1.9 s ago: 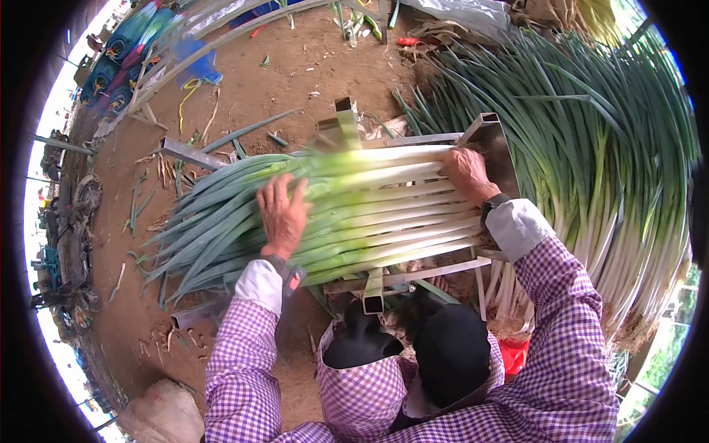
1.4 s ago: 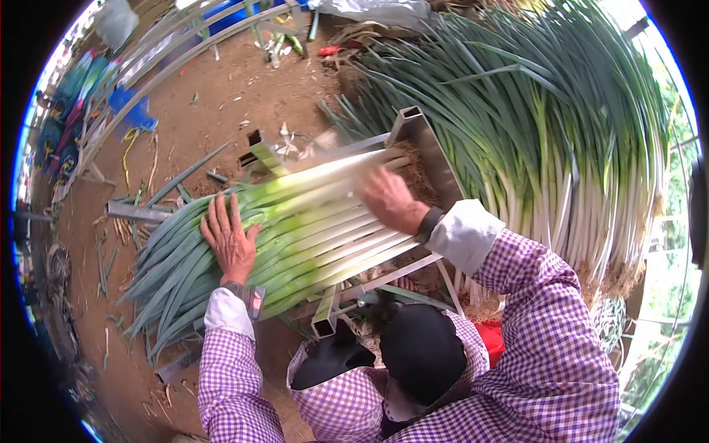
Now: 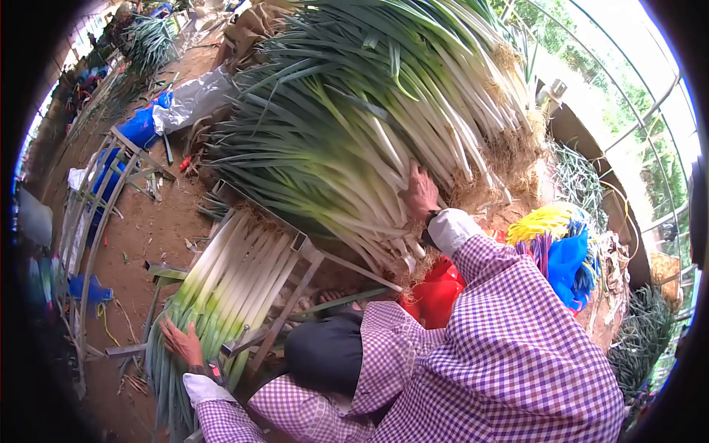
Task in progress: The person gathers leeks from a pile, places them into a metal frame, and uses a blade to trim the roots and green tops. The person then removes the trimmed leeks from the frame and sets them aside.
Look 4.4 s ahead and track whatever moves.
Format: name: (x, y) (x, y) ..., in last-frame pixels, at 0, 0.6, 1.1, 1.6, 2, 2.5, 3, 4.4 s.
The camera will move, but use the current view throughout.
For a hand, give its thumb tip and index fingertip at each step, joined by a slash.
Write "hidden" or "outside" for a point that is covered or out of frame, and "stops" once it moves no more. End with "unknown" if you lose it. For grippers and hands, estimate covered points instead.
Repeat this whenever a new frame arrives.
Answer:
thick bunch of leeks: (360, 133) (377, 134) (377, 142) (368, 132) (369, 149) (413, 228) (434, 240) (164, 321)
left hand: (187, 326)/(162, 313) (183, 347)/(160, 332) (216, 346)/(185, 322) (214, 355)/(181, 329) (318, 301)/(289, 263) (401, 242)/(430, 227) (438, 265)/(435, 248) unknown
right hand: (398, 195)/(414, 159) (425, 177)/(428, 153) (403, 196)/(414, 170) (412, 188)/(417, 165) (425, 198)/(408, 188) (486, 319)/(470, 292) (507, 341)/(507, 297) (486, 391)/(470, 353)

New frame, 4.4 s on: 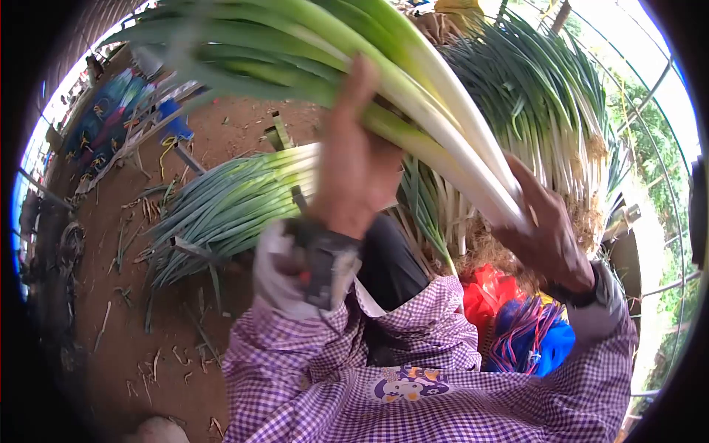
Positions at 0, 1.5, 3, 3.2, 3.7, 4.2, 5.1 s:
thick bunch of leeks: (377, 80) (275, 169) (283, 162) (284, 158) (289, 161) (288, 160) (295, 158)
left hand: (341, 58)/(381, 51) (229, 204)/(232, 207) (262, 186)/(257, 165) (263, 180)/(258, 159) (268, 168)/(262, 147) (277, 175)/(266, 158) (279, 176)/(267, 155)
right hand: (500, 225)/(503, 153) (345, 153)/(329, 150) (341, 152)/(335, 147) (338, 137)/(335, 136) (346, 146)/(342, 140) (328, 158)/(330, 138) (322, 167)/(317, 147)

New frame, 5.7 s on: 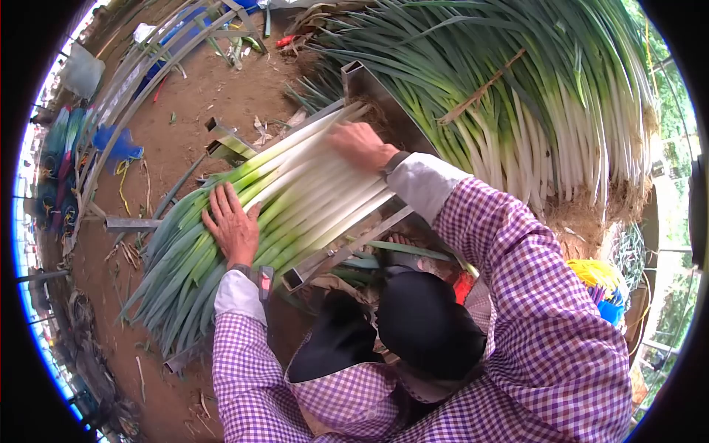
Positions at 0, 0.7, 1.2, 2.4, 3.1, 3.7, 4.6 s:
single leek: (448, 244) (448, 244) (448, 244) (447, 248) (531, 230) (575, 99) (298, 216)
left hand: (254, 205)/(225, 183) (264, 237)/(224, 194) (257, 241)/(218, 205) (239, 274)/(203, 241) (430, 316)/(413, 251) (506, 375)/(525, 343) (263, 255)/(232, 225)
right hand: (336, 145)/(333, 142) (342, 145)/(343, 142) (351, 132)/(346, 128) (497, 289)/(499, 276) (580, 287)/(579, 272) (640, 257)/(646, 221) (327, 197)/(320, 186)

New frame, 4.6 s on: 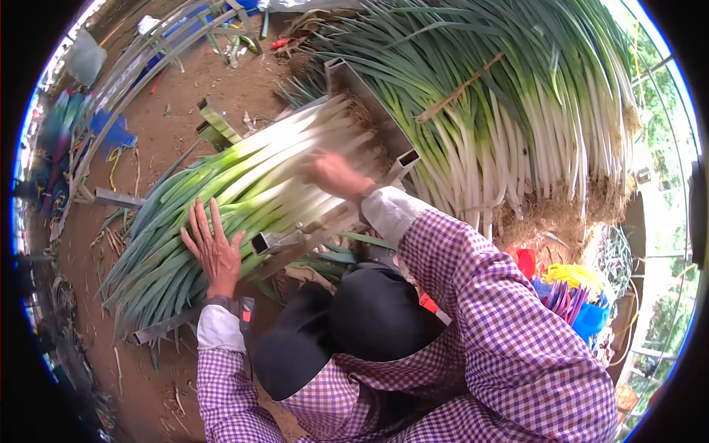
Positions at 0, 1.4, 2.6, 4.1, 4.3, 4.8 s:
small handful of leeks: hidden (399, 173) (644, 44) (250, 186) (263, 184) hidden
left hand: (238, 234)/(211, 200) (234, 237)/(215, 211) (322, 286)/(309, 233) (217, 242)/(193, 210) (218, 238)/(195, 209) (215, 245)/(193, 211)
right hand: (304, 183)/(297, 173) (417, 233)/(428, 206) unknown

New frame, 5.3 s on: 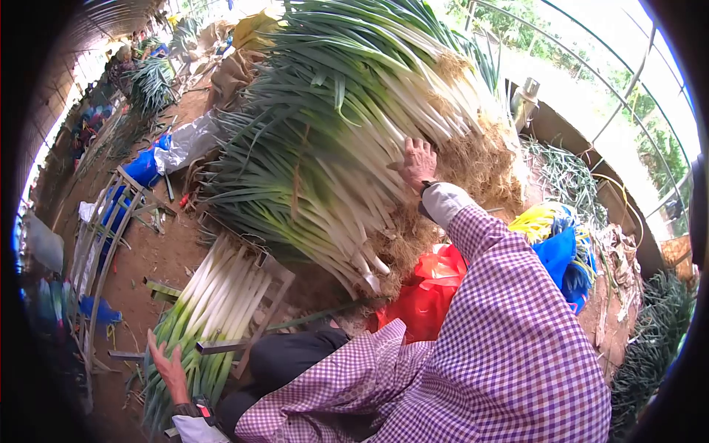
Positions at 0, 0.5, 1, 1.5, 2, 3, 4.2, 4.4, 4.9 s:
bunch of long leeks: (360, 116) (361, 110) (366, 110) (376, 108) (364, 106) (398, 214) (339, 250) (332, 257) (322, 254)
left hand: (174, 350)/(148, 331) (197, 338)/(166, 307) (228, 347)/(201, 314) (233, 347)/(208, 314) (238, 343)/(215, 313) (377, 252)/(389, 247) (364, 271)/(376, 267) (362, 270)/(374, 270) (349, 264)/(365, 271)
right hand: (394, 166)/(408, 139) (395, 146)/(406, 135) (401, 150)/(404, 144) (420, 145)/(425, 141) (402, 153)/(408, 141) (452, 340)/(452, 322) (397, 317)/(407, 306) (399, 312)/(397, 290) (401, 304)/(397, 288)

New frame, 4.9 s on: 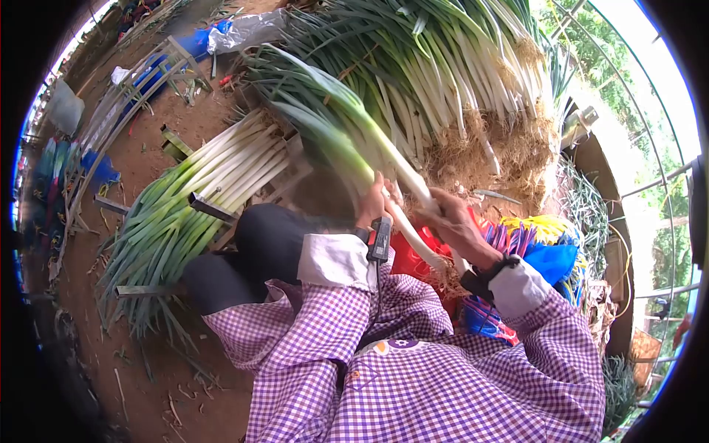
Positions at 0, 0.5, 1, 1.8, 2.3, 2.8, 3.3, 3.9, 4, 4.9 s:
bunch of long leeks: (357, 144) (365, 165) (370, 172) (366, 167) (385, 180) (341, 122) (87, 167) (187, 234) (188, 234) (206, 216)
left hand: (375, 168)/(387, 181) (381, 170)/(398, 178) (379, 171)/(393, 179) (370, 171)/(387, 181) (369, 154)/(388, 160) (313, 95)/(331, 80) (30, 205)/(39, 164) (153, 251)/(160, 238) (156, 251)/(163, 239) (208, 232)/(197, 220)
right hand: (417, 212)/(416, 200) (405, 217)/(406, 219) (410, 216)/(406, 206) (401, 240)/(404, 226) (448, 305)/(451, 282) (442, 255)/(448, 223) (210, 153)/(203, 123) (258, 171)/(252, 164) (261, 173)/(255, 167) (263, 173)/(261, 172)

